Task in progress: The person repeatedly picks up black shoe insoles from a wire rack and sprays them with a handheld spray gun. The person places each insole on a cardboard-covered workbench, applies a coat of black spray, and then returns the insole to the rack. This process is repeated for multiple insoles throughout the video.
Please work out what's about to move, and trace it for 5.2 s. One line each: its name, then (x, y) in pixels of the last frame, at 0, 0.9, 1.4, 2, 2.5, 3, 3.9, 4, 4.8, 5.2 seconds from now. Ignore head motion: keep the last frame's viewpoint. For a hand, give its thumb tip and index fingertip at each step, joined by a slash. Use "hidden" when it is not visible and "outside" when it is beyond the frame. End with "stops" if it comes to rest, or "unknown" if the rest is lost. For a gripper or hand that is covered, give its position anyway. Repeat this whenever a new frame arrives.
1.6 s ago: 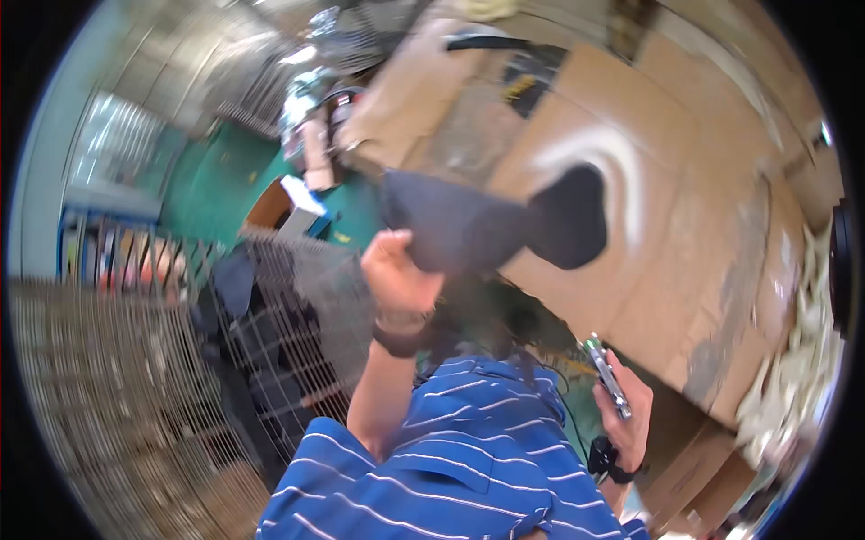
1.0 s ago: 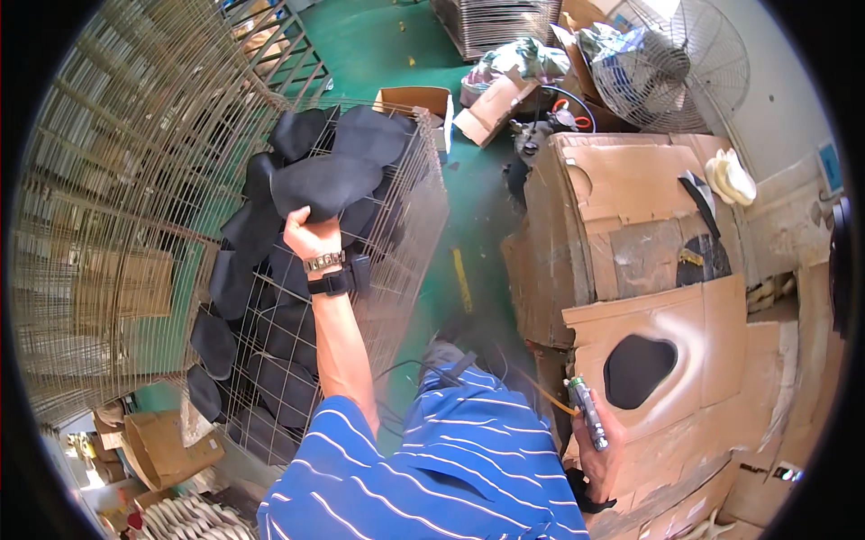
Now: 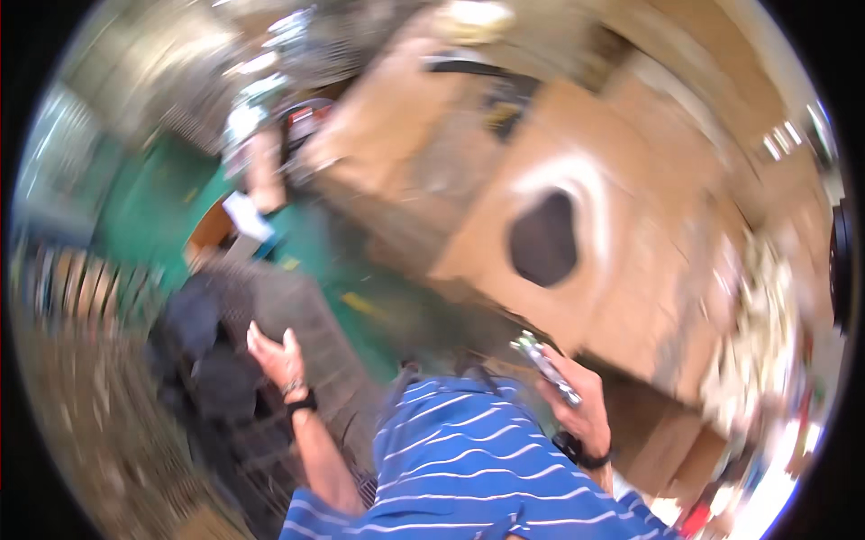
metal spray gun: (546, 367) (629, 389) (612, 404) (624, 414) (618, 433) (626, 424) (605, 394) (606, 391) (604, 297) (604, 297)
black fabric insole piece: (543, 240) (543, 240) (543, 240) (543, 240) (543, 240) (549, 243) (608, 195) (608, 193) (527, 244) (343, 325)
left hand: (288, 334)/(255, 325) (375, 329)/(376, 326) (386, 331)/(385, 330) (398, 328)/(394, 322) (481, 257)/(476, 252) (505, 244)/(504, 234) (586, 164)/(589, 158) (588, 166)/(591, 160) (479, 269)/(482, 217) (319, 382)/(304, 329)
right hand: (544, 388)/(548, 349) (621, 400)/(645, 372) (604, 416)/(629, 383) (610, 428)/(635, 396) (615, 445)/(636, 410) (619, 435)/(641, 405) (602, 403)/(620, 374) (602, 399)/(620, 371) (548, 317)/(560, 296) (510, 330)/(510, 311)

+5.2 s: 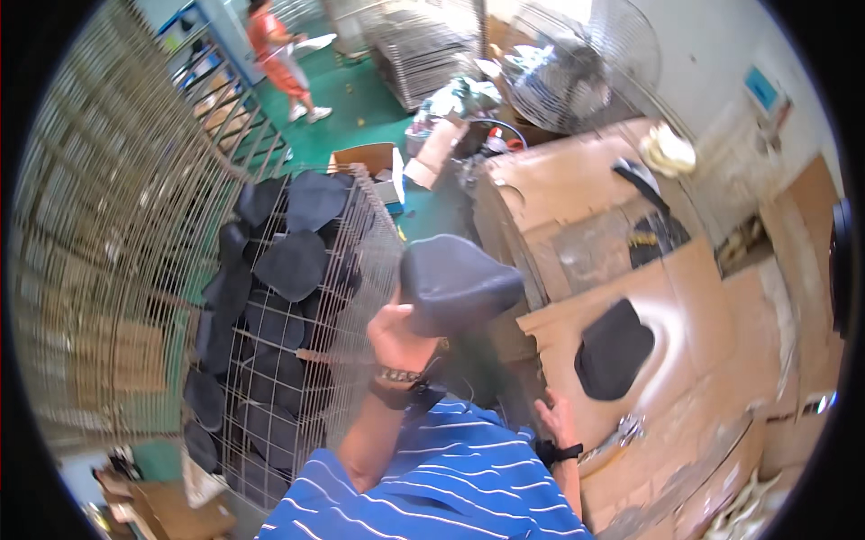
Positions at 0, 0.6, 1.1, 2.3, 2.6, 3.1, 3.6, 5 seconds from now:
black fabric insole piece: (456, 285) (261, 318) (214, 300) (273, 329) stops
black fabric insole piece: (614, 350) (614, 350) (614, 350) (614, 350) (614, 350) (614, 350) (616, 350) (593, 390)
left hand: (400, 309)/(422, 267) (239, 350)/(233, 326) (201, 334)/(192, 314) (256, 354)/(245, 340) (325, 279)/(327, 266) (486, 324)/(501, 318) (598, 361)/(609, 353) (588, 342)/(588, 367)
right hand: (537, 404)/(547, 391) (506, 393)/(514, 376) (505, 392)/(514, 380) (501, 412)/(514, 404) (496, 431)/(510, 425) (526, 433)/(539, 427) (548, 430)/(566, 421) (600, 408)/(593, 409)

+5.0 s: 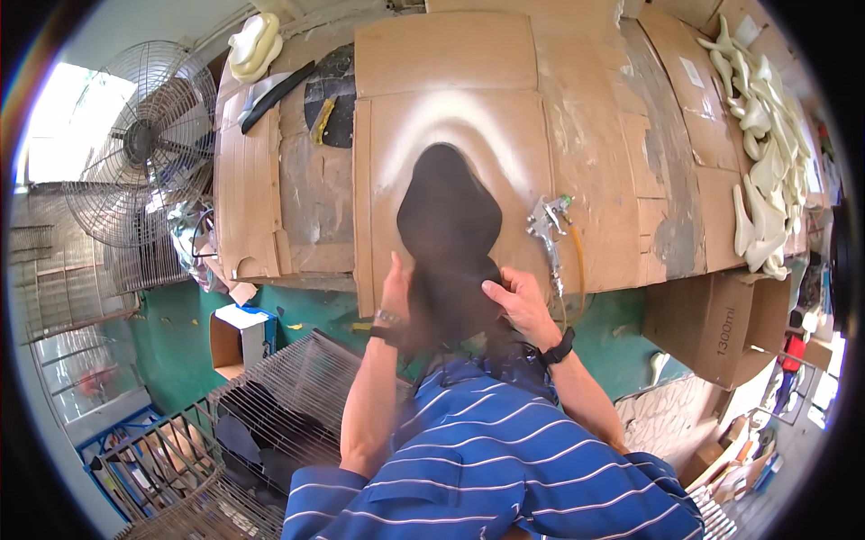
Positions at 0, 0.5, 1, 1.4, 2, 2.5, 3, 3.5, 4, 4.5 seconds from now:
metal spray gun: (547, 228) (547, 228) (547, 228) (546, 218) (585, 230) (590, 338) (511, 424) (491, 439) (553, 436) (565, 422)
black fabric insole piece: (453, 294) (449, 223) (449, 212) stops
left hand: (406, 254)/(440, 258) (395, 217)/(403, 201) (416, 227)/(408, 218) (405, 222)/(394, 211) (455, 258)/(453, 244) (439, 254)/(444, 235) (393, 349)/(396, 347) (382, 367)/(386, 363) (389, 341)/(397, 339) (393, 355)/(393, 346)
right hand: (485, 286)/(484, 289) (498, 222)/(493, 222) (488, 226)/(492, 232) (535, 241)/(542, 220) (583, 247)/(589, 245) (591, 358)/(593, 336) (511, 446)/(516, 397) (504, 458)/(495, 409) (544, 439)/(566, 405) (554, 424)/(574, 387)

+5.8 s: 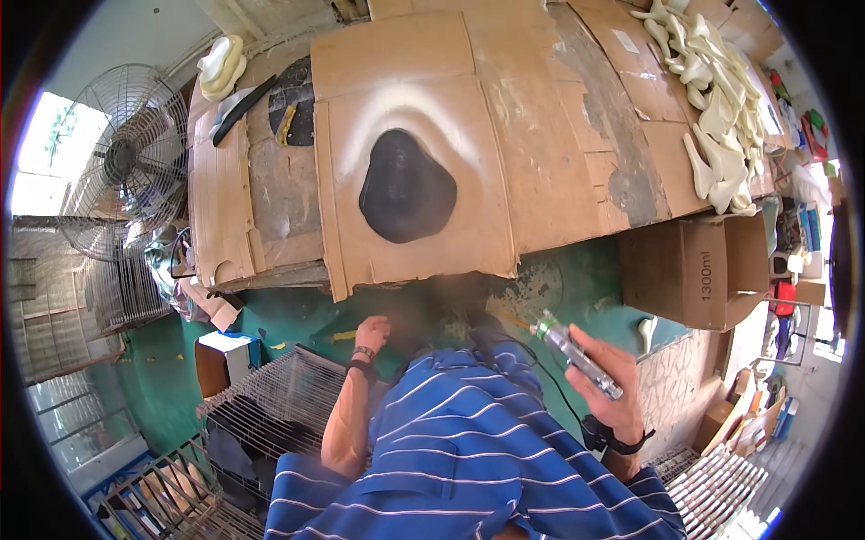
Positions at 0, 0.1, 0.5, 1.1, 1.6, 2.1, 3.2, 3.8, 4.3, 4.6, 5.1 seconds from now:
metal spray gun: (576, 355) (588, 350) (596, 342) (570, 323) (505, 310) (378, 344) (395, 347) (522, 293) (521, 320) (556, 336) (564, 320)
black fabric insole piece: (406, 189) (406, 189) (406, 189) (400, 189) (303, 253) (288, 510) (385, 536) hidden hidden hidden hidden
left hand: (382, 328)/(385, 319) (380, 311)/(383, 300) (381, 231)/(370, 226) (371, 207)/(365, 205) (290, 290)/(277, 257) (323, 528)/(308, 525) (362, 512)/(366, 526) (344, 358)/(338, 353) (369, 372)/(370, 376) (358, 346)/(359, 341) (364, 351)/(367, 348)
right hand: (573, 373)/(578, 329) (575, 375)/(583, 331) (587, 359)/(597, 316) (566, 340)/(569, 297) (505, 330)/(490, 292) (390, 360)/(360, 335) (407, 358)/(379, 337) (517, 313)/(514, 267) (514, 338)/(521, 293) (546, 351)/(552, 308) (552, 348)/(557, 303)

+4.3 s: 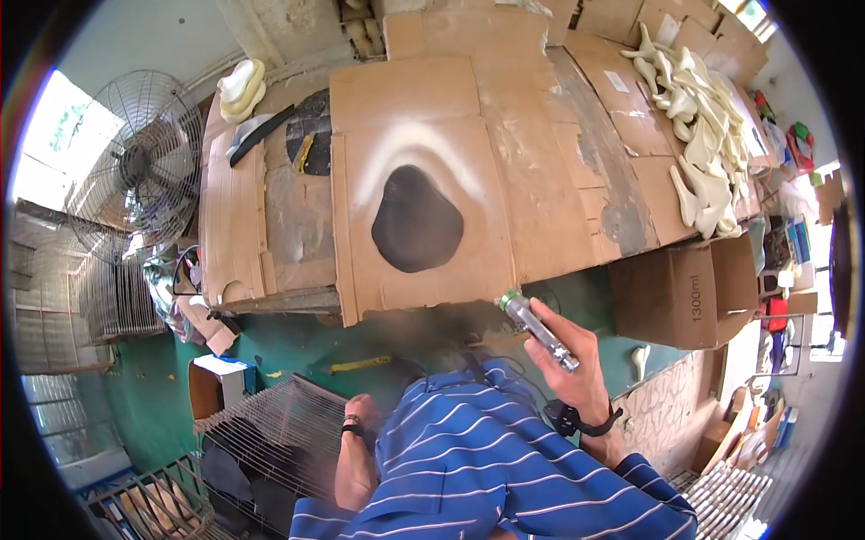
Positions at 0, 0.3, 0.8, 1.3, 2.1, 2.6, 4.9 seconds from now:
metal spray gun: (537, 329) (566, 344) (572, 330) (567, 350) (619, 335) (604, 302) (395, 466)
black fabric insole piece: (416, 221) (416, 221) (416, 221) (416, 221) (416, 221) (418, 221) outside
left hand: (372, 398)/(372, 402) (363, 372)/(363, 367) (368, 377)/(371, 375) (382, 365)/(381, 362) (387, 258)/(378, 249) (378, 240)/(372, 240) outside
right hand: (531, 345)/(537, 305) (557, 359)/(562, 321) (563, 355)/(566, 315) (567, 367)/(569, 324) (615, 352)/(618, 310) (602, 320)/(599, 280) (408, 469)/(383, 463)

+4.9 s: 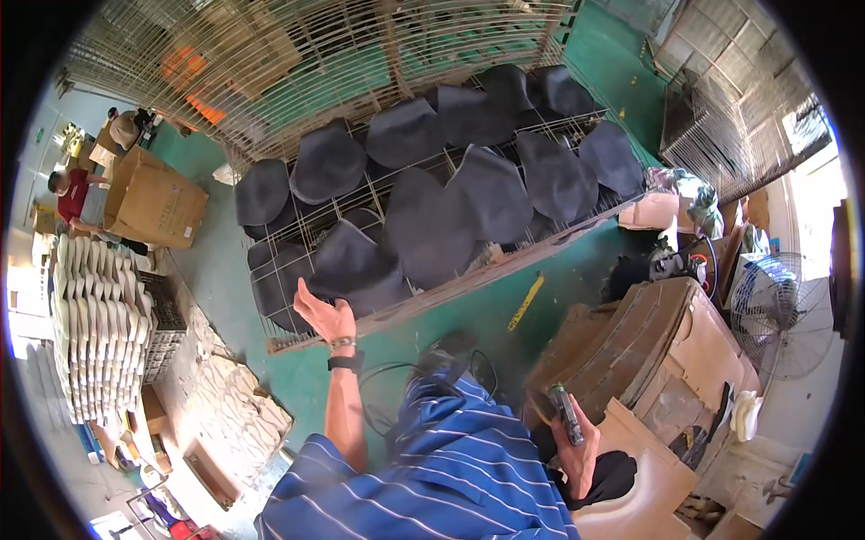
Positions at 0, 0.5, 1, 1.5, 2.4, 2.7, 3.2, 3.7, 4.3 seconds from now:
metal spray gun: (565, 413) (562, 439) (563, 519) outside outside outside outside outside outside
black fabric insole piece: (607, 478) (607, 478) (607, 478) (613, 489) (626, 508) (630, 508) (634, 524) stops
left hand: (333, 297)/(306, 276) (366, 290)/(351, 250) (536, 348)/(564, 352) (567, 455)/(572, 461) (571, 454)/(574, 464) (574, 461)/(578, 468) (584, 426)/(585, 434) (542, 345)/(540, 351) (550, 366)/(549, 374)
right hand: (558, 425)/(571, 401) (552, 448)/(568, 424) (547, 520)/(578, 518) outside outside outside outside outside outside

